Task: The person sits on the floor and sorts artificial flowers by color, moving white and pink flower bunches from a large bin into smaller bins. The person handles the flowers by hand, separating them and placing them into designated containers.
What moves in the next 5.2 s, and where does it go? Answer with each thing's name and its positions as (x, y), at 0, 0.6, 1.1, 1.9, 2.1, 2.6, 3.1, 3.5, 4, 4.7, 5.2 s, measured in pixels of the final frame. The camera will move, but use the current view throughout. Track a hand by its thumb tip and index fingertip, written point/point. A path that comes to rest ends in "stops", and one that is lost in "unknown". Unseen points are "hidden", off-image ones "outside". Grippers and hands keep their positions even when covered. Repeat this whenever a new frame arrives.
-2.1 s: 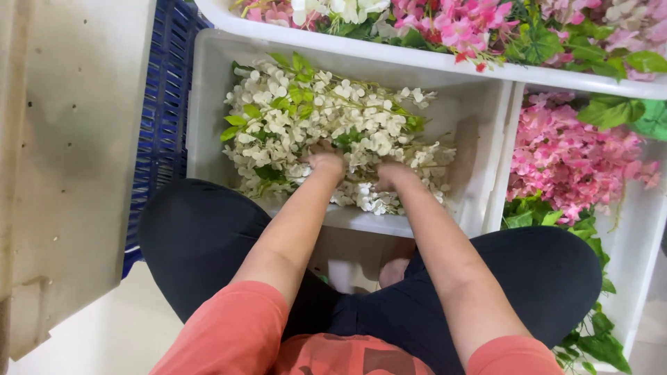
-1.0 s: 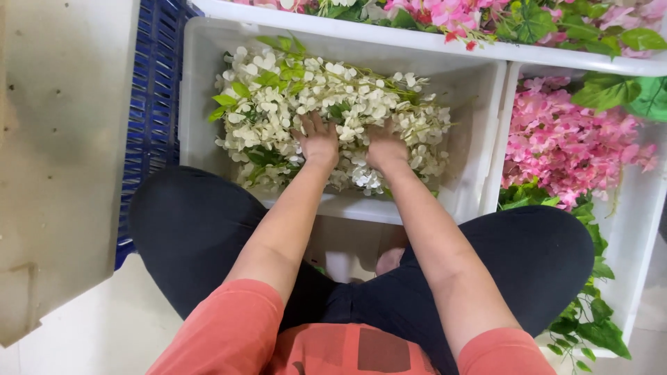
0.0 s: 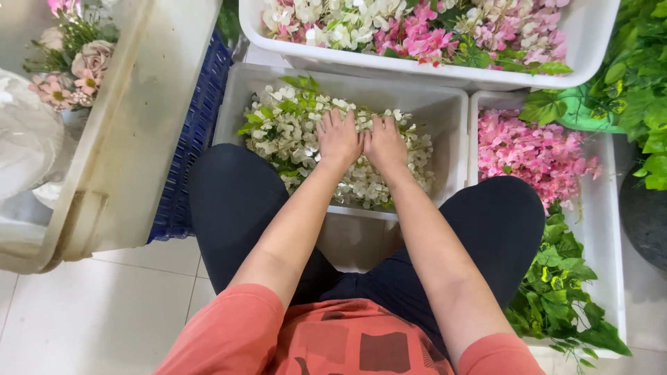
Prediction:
left hand: (363, 134)/(349, 113) (381, 69)/(370, 48) (372, 47)/(354, 33) (382, 43)/(388, 40) (397, 62)/(401, 62) (374, 26)/(371, 1) (371, 43)/(375, 10) (372, 32)/(375, 11) (368, 33)/outside (364, 7)/outside (368, 5)/outside
right hand: (368, 133)/(374, 118) (390, 69)/(392, 49) (379, 63)/(381, 43) (402, 34)/(393, 39) (403, 43)/(398, 51) (405, 55)/(410, 63) (392, 75)/(401, 83) (389, 70)/(396, 77) (386, 78)/(393, 82) (424, 55)/(422, 55) (450, 59)/(450, 54)

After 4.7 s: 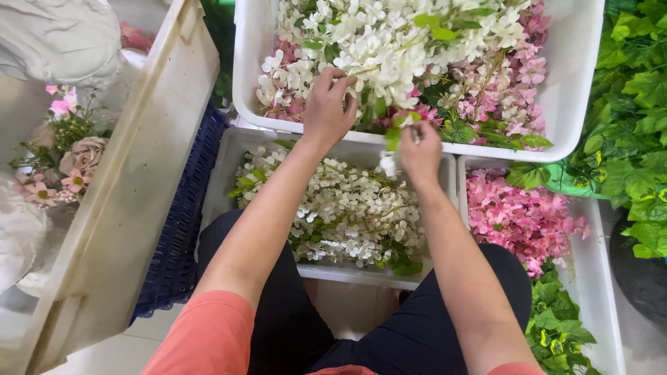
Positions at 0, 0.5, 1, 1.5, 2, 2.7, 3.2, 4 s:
white flower spray with green leaves: (398, 60) (399, 60) (400, 46) (462, 85) (438, 96) (445, 152) (408, 183) (359, 190)
left hand: (345, 95)/(356, 83) (349, 99)/(360, 95) (338, 95)/(347, 84) (376, 131)/(388, 123) (362, 121)/(372, 113) (310, 97)/(316, 107) (294, 91)/(290, 105) (273, 79)/(276, 89)
right hand: (405, 131)/(404, 130) (430, 129)/(430, 125) (426, 125)/(438, 119) (441, 105)/(426, 108) (467, 108)/(464, 100) (477, 170)/(456, 147) (459, 128)/(443, 113) (366, 208)/(338, 195)

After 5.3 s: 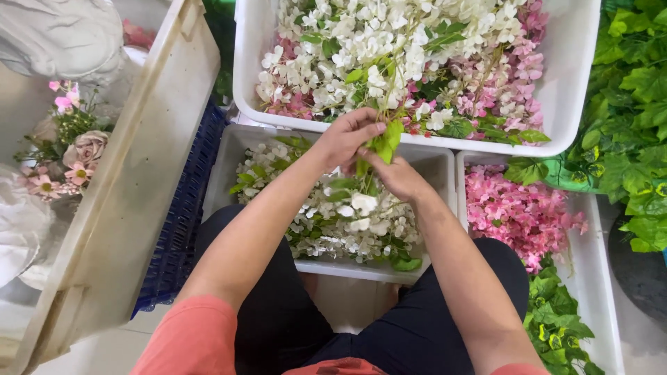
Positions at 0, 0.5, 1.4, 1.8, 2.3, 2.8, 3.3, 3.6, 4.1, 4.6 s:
white flower spray with green leaves: (363, 177) (325, 157) (361, 173) (362, 170) (365, 172) (405, 167) (381, 167) (353, 176) (345, 174) (341, 168)
left hand: (380, 124)/(383, 123) (317, 73)/(326, 67) (372, 108)/(380, 101) (365, 112)/(375, 104) (377, 116)/(387, 113) (361, 122)/(364, 124) (360, 137)/(365, 138) (377, 132)/(379, 114) (365, 115)/(371, 115) (367, 120)/(370, 119)
right hand: (356, 152)/(362, 164) (361, 169)/(367, 170) (406, 122)/(397, 117) (427, 112)/(413, 109) (388, 133)/(384, 121) (411, 117)/(401, 117) (420, 112)/(405, 110) (383, 135)/(370, 136) (374, 142)/(368, 149) (358, 160)/(362, 162)

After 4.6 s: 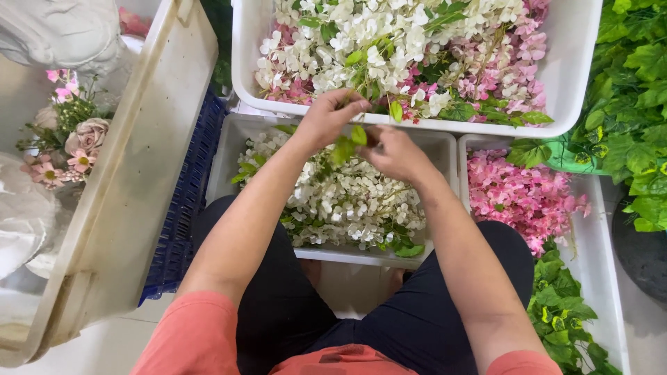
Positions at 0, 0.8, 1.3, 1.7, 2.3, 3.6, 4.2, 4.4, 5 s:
white flower spray with green leaves: (339, 156) (332, 154) (338, 157) (348, 147) (351, 155) (328, 153) stops
white flower spray with green leaves: hidden (388, 60) (386, 66) (395, 50) (407, 50) (436, 74) (426, 71) (428, 71) (422, 83)
left hand: (363, 107)/(366, 106) (342, 88)/(343, 94) (348, 88)/(349, 81) (368, 84)/(367, 95) (387, 100)/(385, 107) (324, 70)/(328, 79) (334, 81)/(337, 82) (339, 83)/(343, 86) (345, 87)/(347, 90)
right hand: (355, 148)/(359, 150) (426, 111)/(432, 100) (402, 108)/(407, 103) (399, 100)/(396, 96) (410, 82)/(417, 71) (462, 92)/(472, 80) (468, 79)/(463, 83) (467, 84)/(469, 84) (437, 102)/(458, 85)

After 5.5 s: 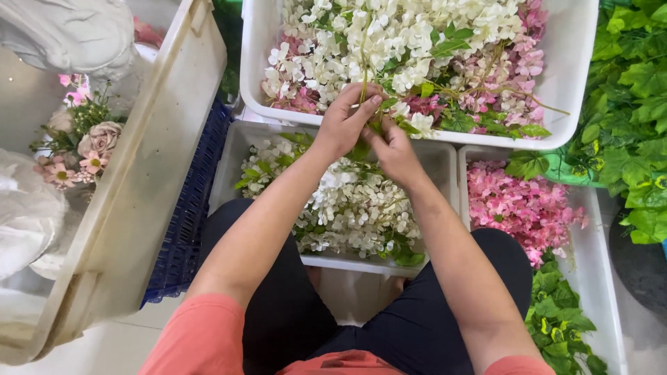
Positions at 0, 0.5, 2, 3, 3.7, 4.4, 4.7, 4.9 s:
white flower spray with green leaves: (346, 167) (374, 174) (383, 83) (347, 109) (346, 208) (343, 193) (337, 186) (337, 186)
left hand: (377, 97)/(382, 94) (392, 142)/(393, 147) (370, 121)/(388, 117) (347, 98)/(359, 79) (382, 210)/(382, 155) (337, 208)/(342, 178) (335, 200)/(334, 202) (342, 188)/(342, 174)
right hand: (364, 132)/(358, 124) (407, 117)/(400, 130) (413, 136)/(411, 134) (386, 147)/(385, 131) (390, 186)/(388, 182) (364, 209)/(374, 185) (361, 218)/(366, 213) (358, 205)/(361, 188)

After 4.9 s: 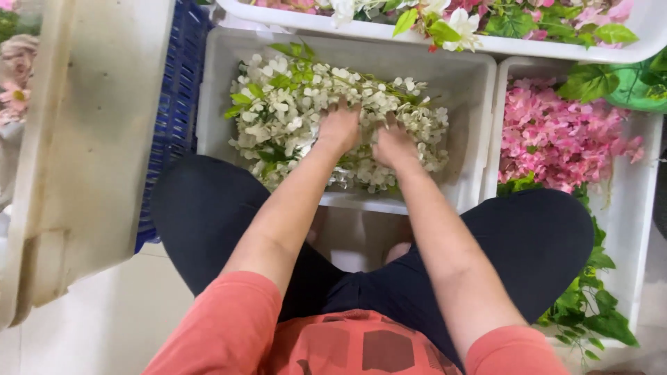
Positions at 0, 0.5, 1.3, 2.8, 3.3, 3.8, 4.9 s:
white flower spray with green leaves: (349, 123) (347, 140) (346, 126) hidden hidden hidden hidden
white flower spray with green leaves: (443, 17) (443, 17) (443, 17) (443, 17) outside outside (420, 43)
left hand: (356, 126)/(357, 107) (354, 154)/(351, 156) (355, 142)/(352, 138) (384, 34)/outside (418, 11)/(421, 4) (432, 99)/(420, 95) (429, 49)/(439, 34)
right hand: (374, 148)/(379, 125) (365, 172)/(365, 170) (363, 158)/(367, 152) (448, 60)/(461, 28) (473, 28)/(479, 12) outside (420, 49)/(412, 48)

